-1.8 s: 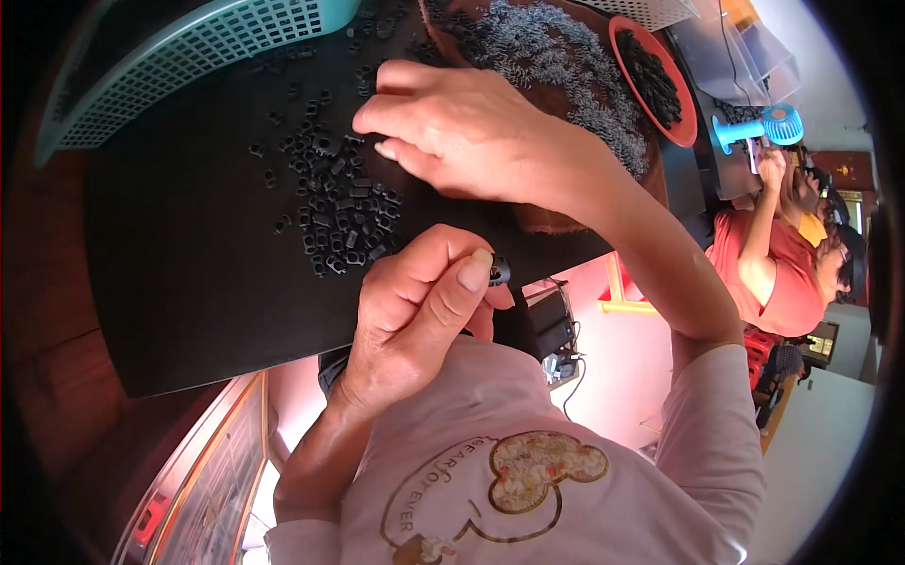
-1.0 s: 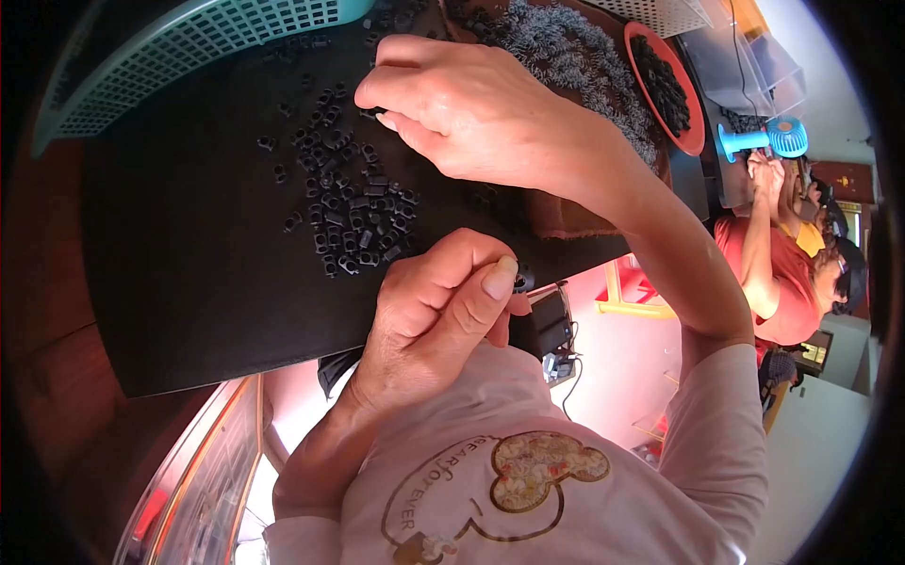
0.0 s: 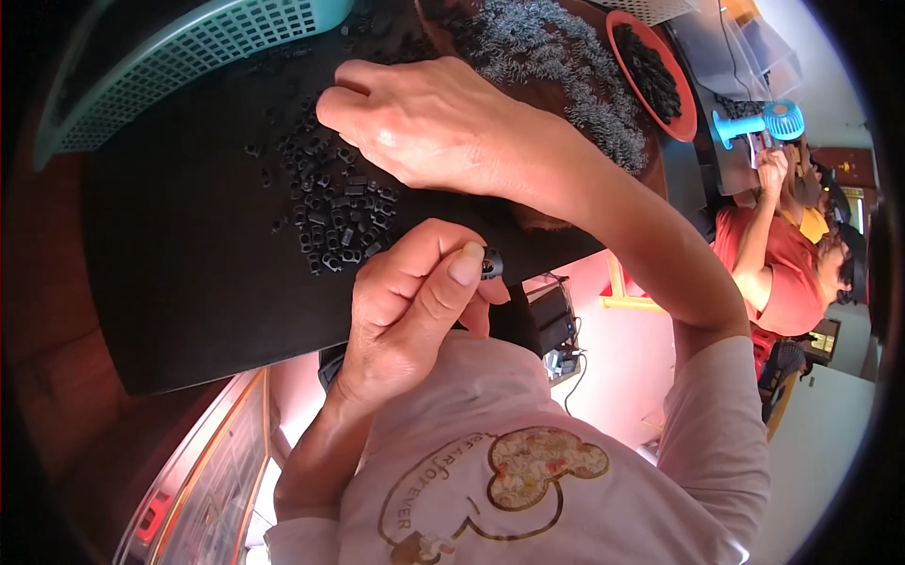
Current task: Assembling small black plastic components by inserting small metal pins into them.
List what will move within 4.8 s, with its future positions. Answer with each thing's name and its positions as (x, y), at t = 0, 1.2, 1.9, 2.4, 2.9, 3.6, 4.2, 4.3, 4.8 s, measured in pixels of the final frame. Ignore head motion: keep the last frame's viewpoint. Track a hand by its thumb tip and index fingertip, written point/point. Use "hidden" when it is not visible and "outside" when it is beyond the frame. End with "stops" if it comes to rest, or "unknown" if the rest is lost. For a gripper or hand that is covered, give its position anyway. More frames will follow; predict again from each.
black plastic housing: (491, 264) (450, 238) (467, 242) (479, 240) (484, 244) (490, 255) (509, 250) (581, 169) hidden
left hand: (470, 256)/(486, 266) (418, 238)/(454, 231) (448, 236)/(469, 233) (461, 241)/(474, 236) (466, 238)/(480, 249) (468, 259)/(487, 244) (493, 259)/(503, 251) (489, 257)/(500, 250) (480, 262)/(496, 256)
right hand: (375, 133)/(363, 120) (507, 236)/(506, 234) (512, 244)/(518, 244) (509, 240)/(517, 241) (511, 240)/(513, 236) (488, 281)/(533, 242) (514, 244)/(559, 227) (561, 191)/(598, 167) (656, 71)/(661, 63)

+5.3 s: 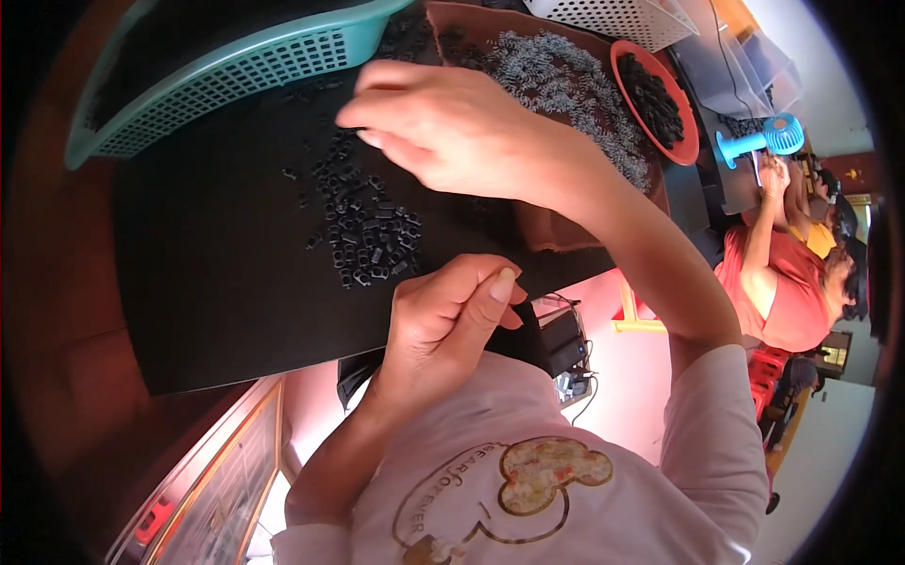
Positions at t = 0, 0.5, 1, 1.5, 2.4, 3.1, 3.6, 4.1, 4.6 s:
black plastic housing: hidden hidden (454, 184) (472, 285) (479, 287) (485, 279) stops
left hand: (507, 280)/(516, 277) (514, 290)/(518, 283) (468, 265)/(491, 253) (438, 281)/(465, 273) (460, 280)/(481, 290) (468, 267)/(488, 285) (467, 271)/(486, 285) (467, 270)/(489, 286) (458, 269)/(484, 286)
right hand: (386, 134)/(374, 124) (385, 163)/(376, 161) (464, 198)/(450, 176) (504, 298)/(506, 267) (576, 162)/(567, 152) (585, 184)/(580, 170) (585, 169)/(576, 165) (574, 148)/(562, 140) (570, 148)/(564, 138)

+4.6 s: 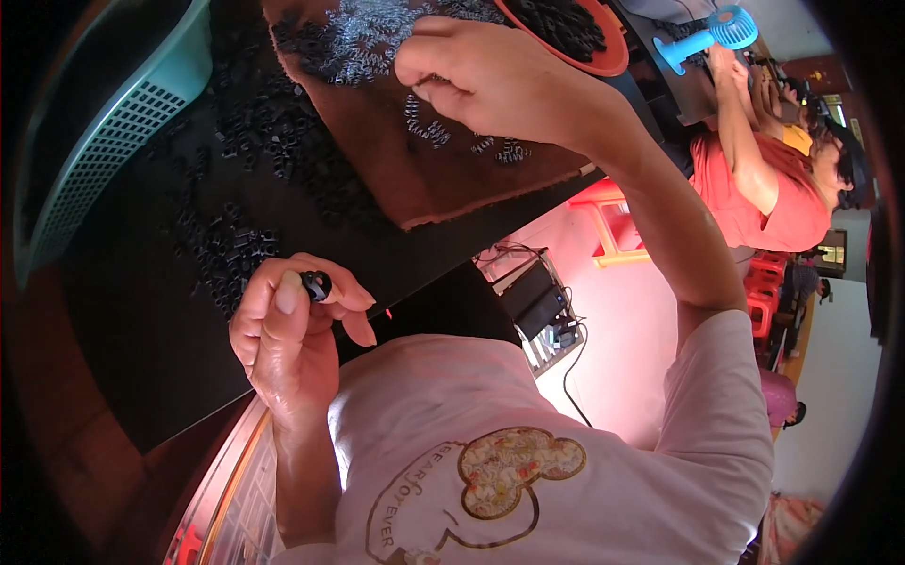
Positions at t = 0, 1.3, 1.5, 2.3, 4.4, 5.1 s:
black plastic housing: (317, 285) (320, 290) (320, 290) (319, 291) (287, 271) (318, 287)
left hand: (280, 287)/(328, 293) (287, 290)/(332, 291) (285, 290)/(331, 291) (287, 292)/(332, 293) (246, 274)/(305, 266) (286, 287)/(335, 287)
right hand: (432, 91)/(421, 83) (441, 57)/(432, 59) (429, 61)/(430, 66) (440, 66)/(409, 58) (318, 280)/(293, 260) (307, 256)/(296, 258)

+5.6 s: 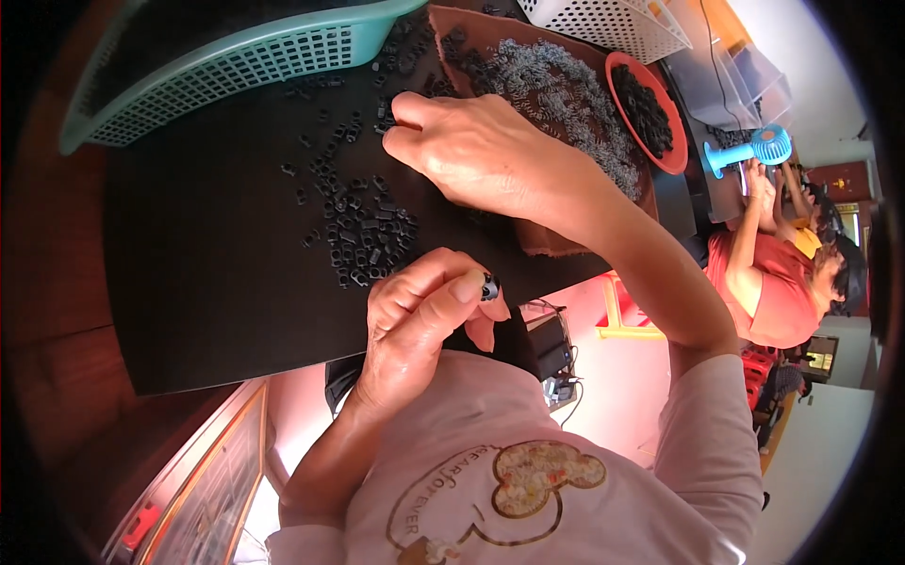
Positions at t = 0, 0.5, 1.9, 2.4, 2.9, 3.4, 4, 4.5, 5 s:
black plastic housing: (489, 288) (489, 284) (475, 258) (483, 274) (482, 274) (495, 278) (486, 269) (474, 255) (477, 270)
left hand: (471, 278)/(492, 297) (470, 276)/(492, 295) (448, 257)/(481, 266) (469, 270)/(489, 280) (464, 269)/(483, 281) (476, 275)/(492, 288) (454, 276)/(482, 257) (442, 258)/(466, 239) (441, 274)/(466, 251)
right hand: (427, 158)/(429, 150) (419, 156)/(419, 147) (525, 258)/(529, 258) (522, 272)/(526, 272) (508, 276)/(511, 268) (517, 277)/(515, 269) (488, 296)/(510, 242) (485, 288)/(490, 222) (491, 292)/(490, 232)

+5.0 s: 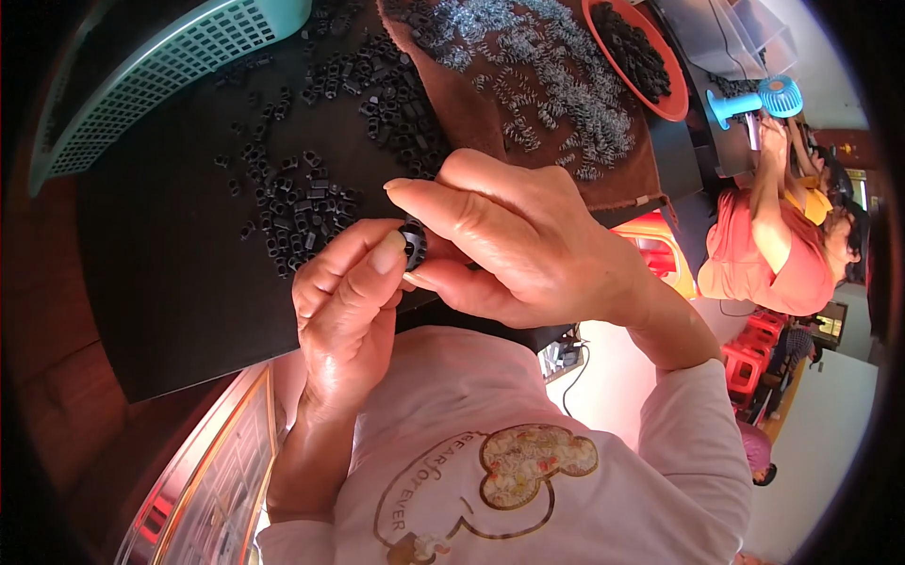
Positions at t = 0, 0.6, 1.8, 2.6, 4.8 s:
left hand: (368, 254)/(401, 223) (380, 246)/(406, 216) (420, 253)/(457, 256) (436, 259)/(460, 259) (409, 237)/(424, 229)
right hand: (436, 269)/(416, 200) (429, 251)/(409, 181) (645, 62)/(652, 32) (376, 23)/(374, 9) (537, 82)/(537, 77)

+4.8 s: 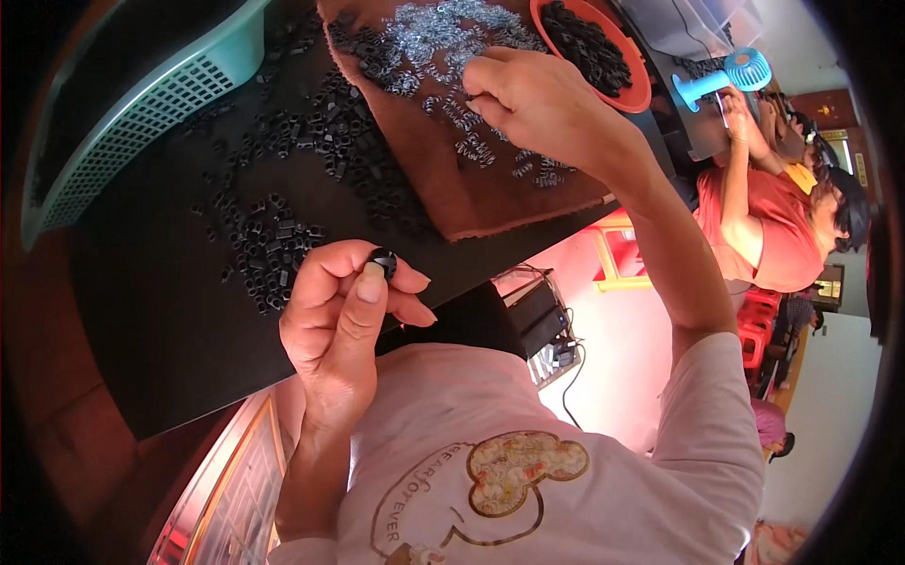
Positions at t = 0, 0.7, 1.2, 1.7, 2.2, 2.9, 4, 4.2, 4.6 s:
small metal spring: hidden (412, 227) (398, 247) (384, 267) (381, 266) (381, 275) hidden hidden hidden
left hand: (364, 271)/(381, 261) (375, 275)/(389, 254) (373, 286)/(387, 255) (357, 284)/(376, 254) (345, 280)/(380, 254) (345, 282)/(383, 265) (352, 273)/(388, 268) (344, 268)/(383, 264) (337, 270)/(380, 262)
right hand: (486, 97)/(486, 92) (433, 210)/(422, 205) (410, 264)/(392, 252) (402, 287)/(381, 257) (397, 283)/(376, 260) (390, 293)/(369, 263) (404, 293)/(394, 266) (404, 291)/(400, 262) (397, 294)/(394, 258)

